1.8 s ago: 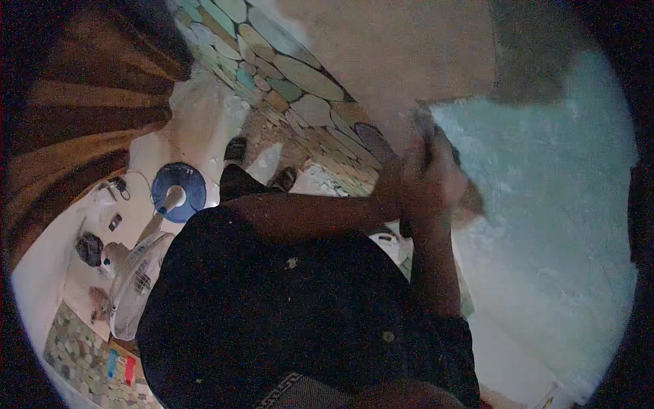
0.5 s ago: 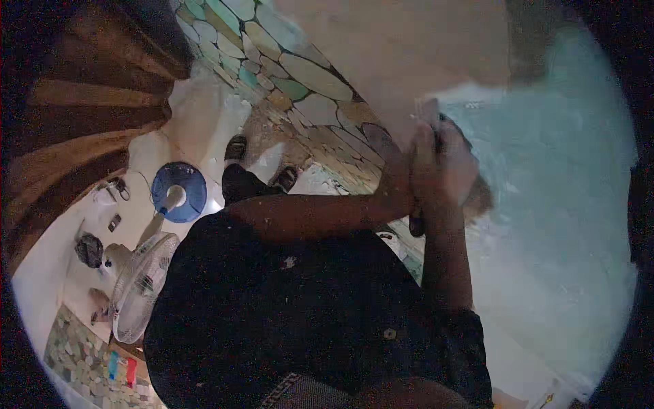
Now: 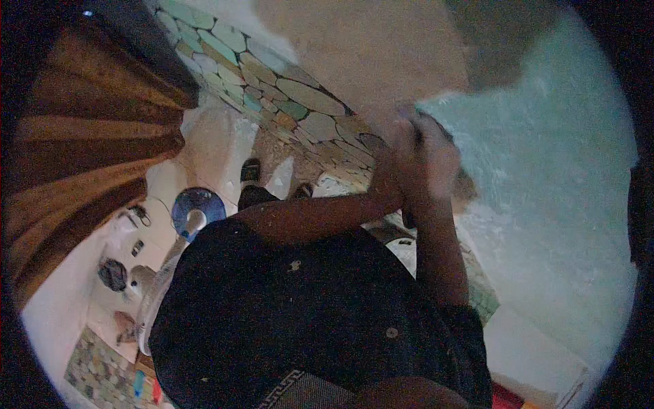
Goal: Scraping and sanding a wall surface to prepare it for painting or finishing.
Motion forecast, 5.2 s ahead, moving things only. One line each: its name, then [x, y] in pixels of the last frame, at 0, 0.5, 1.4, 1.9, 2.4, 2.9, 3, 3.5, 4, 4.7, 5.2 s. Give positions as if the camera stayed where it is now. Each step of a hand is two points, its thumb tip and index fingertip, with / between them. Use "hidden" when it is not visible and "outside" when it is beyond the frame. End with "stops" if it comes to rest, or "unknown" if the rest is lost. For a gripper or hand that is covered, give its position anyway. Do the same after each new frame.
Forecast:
metal scraper with black and yellow handle: [411, 138] [398, 138] [372, 133] [362, 134] [374, 139] [368, 136] [365, 136] [361, 134] [361, 129] [377, 142] [387, 135]
left hand: [426, 176]/[417, 147] [374, 155]/[381, 134] [340, 151]/[348, 139] [338, 149]/[347, 138] [352, 154]/[360, 141] [344, 150]/[354, 137] [342, 150]/[351, 138] [337, 147]/[347, 136] [331, 149]/[343, 134] [336, 145]/[349, 130] [349, 160]/[371, 132]
right hand: [408, 126]/[415, 125] [403, 136]/[394, 132] [378, 133]/[369, 132] [374, 130]/[369, 133] [379, 130]/[377, 131] [371, 132]/[369, 131] [372, 131]/[365, 132] [370, 128]/[362, 128] [370, 127]/[358, 127] [402, 140]/[385, 125] [398, 135]/[390, 123]

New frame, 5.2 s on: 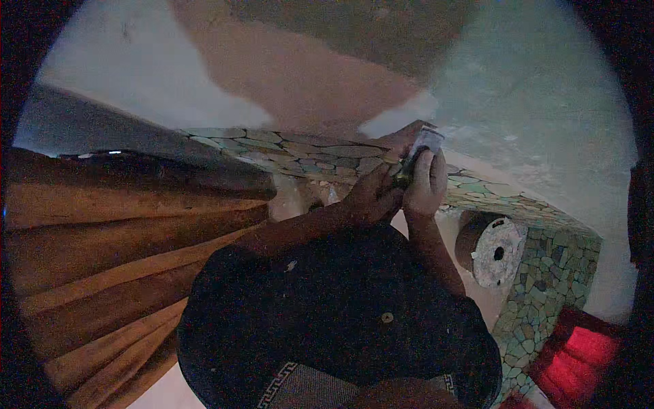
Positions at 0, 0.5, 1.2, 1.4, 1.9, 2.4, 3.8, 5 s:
metal scraper with black and yellow handle: [417, 156] [407, 159] [406, 158] [406, 158] [411, 150] [412, 155] [419, 145] [424, 140]
left hand: [400, 190]/[405, 160] [397, 177]/[396, 159] [388, 186]/[391, 167] [389, 179]/[390, 162] [397, 178]/[394, 159] [399, 173]/[401, 162] [399, 170]/[400, 155] [405, 176]/[402, 159]
right hand: [423, 154]/[414, 145] [401, 163]/[397, 160] [399, 160]/[399, 157] [399, 160]/[399, 157] [409, 156]/[406, 153] [411, 158]/[407, 157] [418, 147]/[409, 148] [424, 143]/[417, 143]

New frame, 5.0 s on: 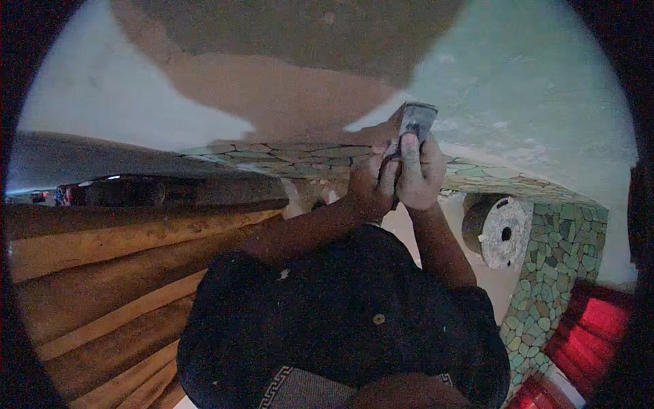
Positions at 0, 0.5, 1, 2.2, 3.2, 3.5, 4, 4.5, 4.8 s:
metal scraper with black and yellow handle: [411, 136] [408, 147] [407, 143] [412, 133] [408, 132] [411, 149] [406, 167] [408, 174] [410, 169]
left hand: [396, 174]/[392, 156] [389, 175]/[388, 161] [393, 178]/[390, 163] [398, 169]/[394, 146] [390, 157]/[398, 144] [398, 174]/[400, 162] [387, 172]/[392, 154] [399, 203]/[404, 172] [400, 195]/[404, 170]
right hand: [409, 141]/[402, 141] [406, 146]/[398, 145] [407, 143]/[398, 138] [410, 139]/[402, 136] [406, 134]/[400, 133] [407, 149]/[406, 145] [408, 164]/[405, 154] [414, 181]/[412, 163] [411, 177]/[410, 163]

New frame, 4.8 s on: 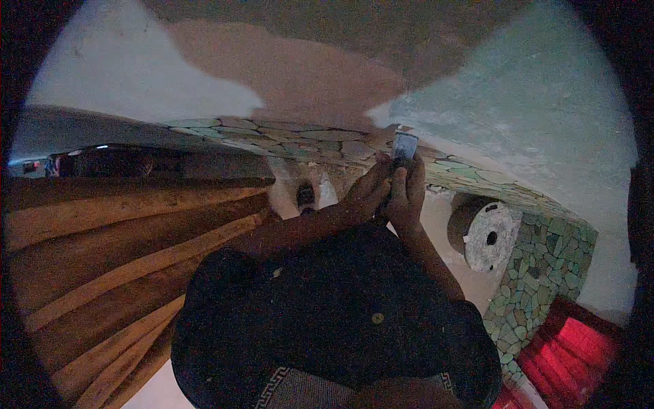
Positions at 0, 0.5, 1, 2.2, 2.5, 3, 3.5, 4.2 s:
metal scraper with black and yellow handle: [401, 161] [384, 144] [399, 147] [394, 144] [394, 144] [401, 148] [402, 146] [398, 139]
left hand: [387, 186]/[394, 162] [384, 162]/[389, 149] [394, 171]/[393, 149] [388, 175]/[384, 155] [385, 171]/[381, 153] [391, 179]/[391, 156] [394, 174]/[391, 149] [389, 160]/[386, 141]
right hand: [401, 169]/[402, 155] [387, 154]/[388, 143] [395, 154]/[399, 148] [391, 146]/[391, 144] [388, 145]/[389, 141] [397, 151]/[397, 144] [399, 144]/[401, 141] [397, 136]/[395, 136]

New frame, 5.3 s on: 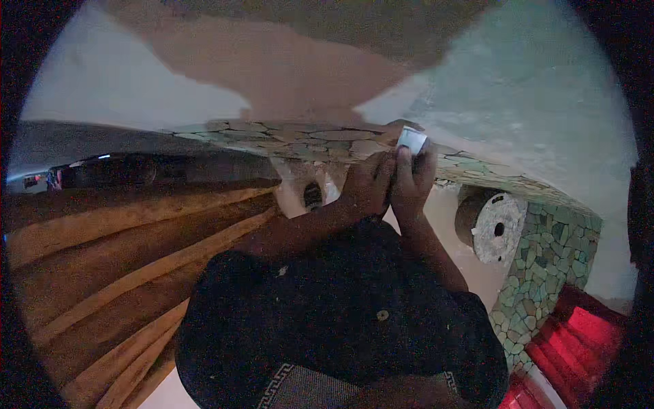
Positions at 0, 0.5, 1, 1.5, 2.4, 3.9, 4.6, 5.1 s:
metal scraper with black and yellow handle: [406, 151] [413, 157] [411, 144] [409, 141] [405, 135] [411, 132] [406, 139] [406, 136]
left hand: [391, 175]/[390, 154] [401, 196]/[404, 176] [399, 174]/[400, 151] [397, 170]/[402, 153] [393, 160]/[398, 145] [397, 157]/[405, 145] [395, 159]/[402, 146] [396, 156]/[403, 134]
right hand: [407, 148]/[406, 140] [431, 142]/[428, 139] [408, 156]/[407, 148] [409, 147]/[405, 154] [407, 137]/[404, 132] [411, 138]/[405, 142] [409, 137]/[403, 135] [407, 132]/[403, 126]

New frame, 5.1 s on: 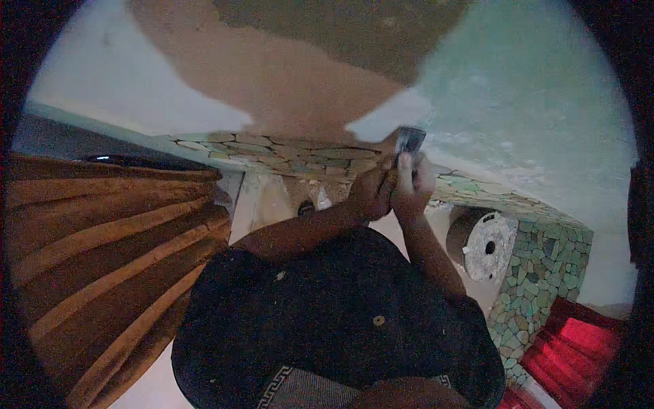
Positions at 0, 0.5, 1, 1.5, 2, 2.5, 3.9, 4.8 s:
metal scraper with black and yellow handle: [405, 154] [410, 141] [431, 169] [448, 169] [404, 169] [327, 156] [347, 77] [351, 79]
folded piece of sandpaper: hidden hidden [402, 177] [399, 173] [360, 154] [304, 152] [321, 84] hidden
left hand: [395, 173]/[402, 153] [397, 168]/[401, 147] [399, 191]/[398, 180] [387, 180]/[386, 166] [345, 167]/[343, 149] [307, 174]/[310, 145] [320, 113]/[329, 76] [346, 130]/[370, 95]
right hand: [406, 150]/[402, 145] [410, 143]/[403, 141] [439, 167]/[431, 164] [455, 166]/[445, 153] [394, 167]/[404, 150] [340, 152]/[329, 147] [348, 60]/[361, 62] [352, 106]/[370, 54]

